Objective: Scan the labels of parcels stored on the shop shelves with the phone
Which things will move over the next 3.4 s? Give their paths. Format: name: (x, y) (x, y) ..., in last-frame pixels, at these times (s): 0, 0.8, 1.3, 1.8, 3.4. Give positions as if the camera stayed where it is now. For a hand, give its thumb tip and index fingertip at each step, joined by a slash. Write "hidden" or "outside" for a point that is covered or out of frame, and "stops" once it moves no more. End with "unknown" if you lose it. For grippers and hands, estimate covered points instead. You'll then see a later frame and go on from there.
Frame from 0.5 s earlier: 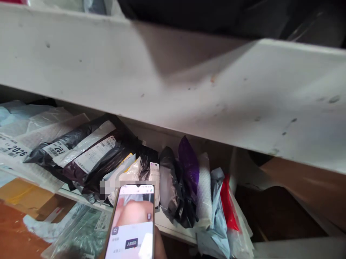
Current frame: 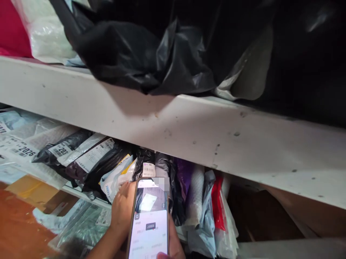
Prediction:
smartphone: (150, 219) (148, 229) (147, 231) (147, 230) (147, 235)
left hand: (137, 194)/(140, 188) (137, 195)/(138, 193) stops
right hand: outside/(148, 203) outside/(149, 208) outside/(148, 209) outside/(148, 210) outside/(150, 214)

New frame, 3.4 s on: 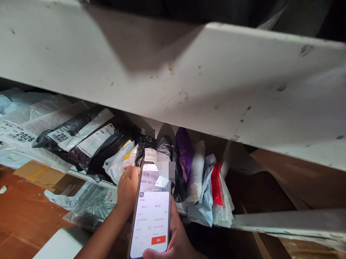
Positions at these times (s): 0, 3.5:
smartphone: (152, 210) (164, 200)
white parcel with yellow print: (130, 158) (136, 151)
right hand: outside/(153, 193) (174, 224)/(161, 182)

